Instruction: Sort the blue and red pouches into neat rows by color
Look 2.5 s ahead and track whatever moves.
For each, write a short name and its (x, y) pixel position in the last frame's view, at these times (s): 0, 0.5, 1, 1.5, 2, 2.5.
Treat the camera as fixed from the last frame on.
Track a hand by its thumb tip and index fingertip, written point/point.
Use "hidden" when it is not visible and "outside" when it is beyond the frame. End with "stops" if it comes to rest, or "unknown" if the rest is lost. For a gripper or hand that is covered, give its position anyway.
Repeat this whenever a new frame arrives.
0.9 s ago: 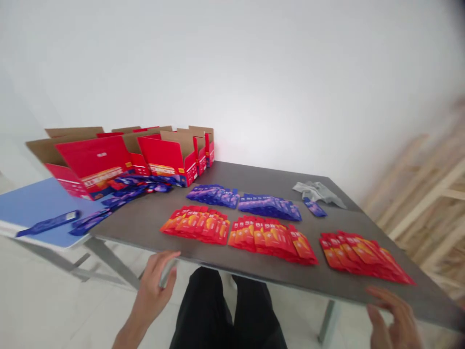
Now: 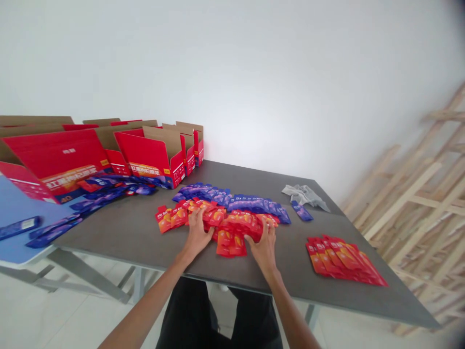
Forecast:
bunch of red pouches: (234, 226) (224, 208) (230, 210) stops
bunch of red pouches: (343, 260) (343, 260) (343, 260) (313, 243) (255, 213) (269, 217)
left hand: (212, 225)/(206, 210) (212, 200)/(217, 195) (199, 240)/(204, 230) (235, 254)/(238, 239) (235, 255)/(241, 239) (235, 257)/(234, 232)
right hand: (247, 233)/(263, 219) (236, 203)/(238, 191) (375, 261)/(378, 255) (332, 246)/(339, 245) (264, 197)/(271, 193) (290, 216)/(289, 214)

